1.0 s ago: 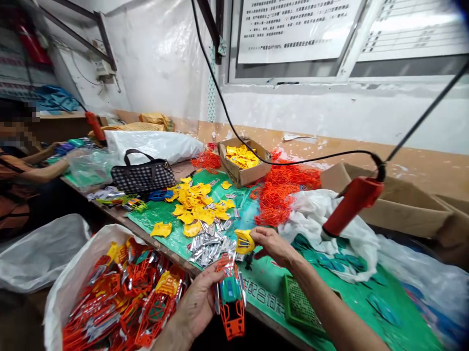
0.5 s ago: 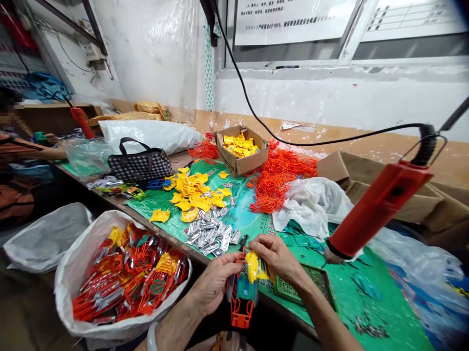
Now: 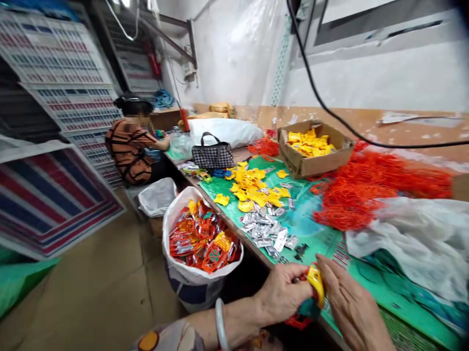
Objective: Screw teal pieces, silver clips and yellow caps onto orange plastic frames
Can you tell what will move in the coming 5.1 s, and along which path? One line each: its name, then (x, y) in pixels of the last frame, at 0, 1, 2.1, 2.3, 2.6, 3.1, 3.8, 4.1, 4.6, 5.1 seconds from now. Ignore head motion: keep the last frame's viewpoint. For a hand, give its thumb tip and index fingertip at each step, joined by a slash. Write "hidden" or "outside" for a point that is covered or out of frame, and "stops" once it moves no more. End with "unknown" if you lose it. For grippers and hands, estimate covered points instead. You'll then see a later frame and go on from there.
orange frame with teal piece and silver clips: (305, 308) (313, 282) (312, 283) (312, 285) (312, 289) outside (313, 339) (317, 346) outside outside
yellow plastic cap: (316, 284) (354, 318) (356, 327) (353, 327) (356, 332) (337, 324) (327, 305) (329, 306) (330, 313) (334, 319)
left hand: (314, 291)/(324, 296) (329, 321)/(362, 313) (320, 335)/(361, 329) (323, 335)/(358, 328) (336, 344)/(357, 339) (341, 311)/(341, 329) (332, 316)/(332, 319) (335, 314)/(333, 319) (336, 317)/(335, 327) (344, 325)/(341, 335)
right hand: (318, 275)/(310, 261) (342, 349)/(356, 295) (340, 345)/(353, 301) (333, 345)/(350, 301) (333, 342)/(343, 302) (339, 322)/(320, 304) (419, 332)/(433, 306) outside outside (423, 227)/(446, 212)

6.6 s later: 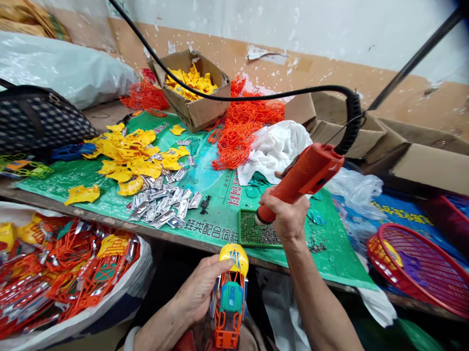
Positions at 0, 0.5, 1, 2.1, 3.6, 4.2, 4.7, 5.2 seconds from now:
red electric screwdriver: (301, 179) (300, 181) (334, 193) (285, 200) (311, 190) (316, 187) (343, 220) (329, 225)
right hand: (263, 195)/(269, 189) (262, 196)/(269, 193) (261, 219)/(273, 194) (234, 228)/(242, 224) (268, 203)/(272, 203) (270, 201)/(276, 203) (260, 247)/(272, 228) (248, 251)/(254, 240)

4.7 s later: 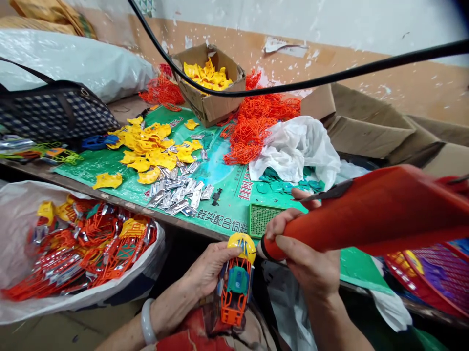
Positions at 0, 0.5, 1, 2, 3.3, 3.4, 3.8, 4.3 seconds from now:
yellow plastic cap: (242, 247) (241, 247) (241, 246) (238, 246) (238, 243) (238, 243) (238, 240) (234, 240)
red electric screwdriver: (363, 214) (346, 220) (350, 219) (376, 190) (328, 189) (328, 188) (367, 185) (316, 199)
left hand: (244, 251)/(247, 250) (246, 249)/(248, 251) (246, 249)/(249, 247) (243, 248)/(246, 253) (238, 247)/(242, 248) (239, 247)/(241, 250) (233, 245)/(233, 252) (232, 245)/(228, 257)
right hand: (274, 235)/(287, 218) (261, 238)/(267, 228) (264, 237)/(271, 233) (299, 201)/(309, 200) (282, 199)/(288, 199) (283, 198)/(288, 198) (286, 204)/(296, 195) (248, 223)/(253, 220)

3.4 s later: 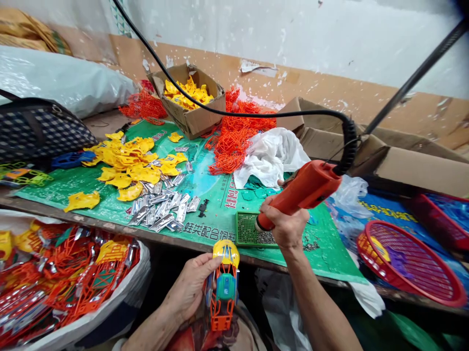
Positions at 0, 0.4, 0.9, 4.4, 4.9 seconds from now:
red electric screwdriver: hidden hidden hidden (289, 135) (328, 113)
left hand: (226, 258)/(228, 261) (220, 256)/(221, 264) (219, 257)/(215, 270) (127, 234)/(138, 230) (221, 155)/(220, 152)
right hand: (263, 205)/(268, 205) (263, 211)/(271, 202) (230, 233)/(235, 229) (257, 169)/(263, 169) (273, 179)/(277, 182)

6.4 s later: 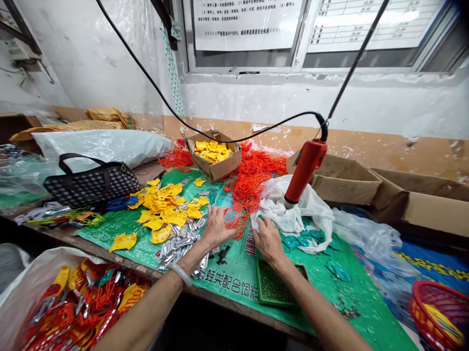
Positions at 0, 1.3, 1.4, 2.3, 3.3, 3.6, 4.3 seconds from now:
orange plastic frame: (234, 224) (229, 312) (231, 317) (229, 295) (229, 301) (230, 302) (239, 320)
teal plastic piece: hidden (237, 287) (236, 290) (240, 297) (238, 303) (239, 304) (241, 314)
left hand: (236, 229)/(231, 212) (229, 285)/(234, 274) (233, 288)/(237, 277) (233, 285)/(235, 273) (229, 291)/(232, 282) (234, 299)/(233, 284) (246, 316)/(240, 290)
right hand: (254, 229)/(252, 223) (234, 299)/(229, 280) (237, 301)/(229, 284) (240, 306)/(238, 279) (239, 313)/(235, 285) (241, 316)/(238, 287) (332, 243)/(351, 226)

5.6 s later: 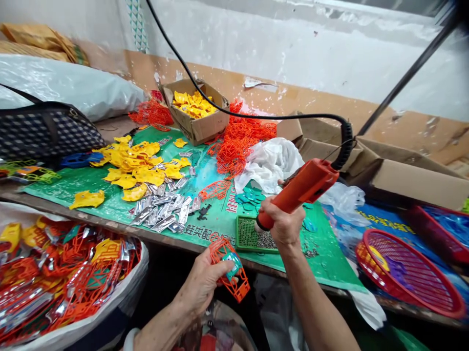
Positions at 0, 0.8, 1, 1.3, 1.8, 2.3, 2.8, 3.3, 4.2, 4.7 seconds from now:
red electric screwdriver: (297, 193) (292, 194) (304, 192) (325, 210) (315, 221) (324, 237) (337, 204) (306, 199) (302, 197) (336, 221)
left hand: (235, 262)/(233, 251) (235, 262)/(234, 251) (236, 263)/(235, 255) (239, 265)/(238, 253) (239, 266)/(237, 252) (241, 267)/(236, 259) (237, 273)/(239, 257) (239, 269)/(237, 260) (232, 258)/(230, 250) (232, 259)/(233, 250)
right hand: (263, 202)/(268, 203) (258, 205)/(264, 205) (266, 203)/(272, 204) (271, 226)/(285, 192) (258, 237)/(278, 202) (249, 249)/(262, 225) (271, 219)/(287, 195) (267, 209)/(271, 211) (264, 209)/(270, 209) (271, 238)/(288, 201)

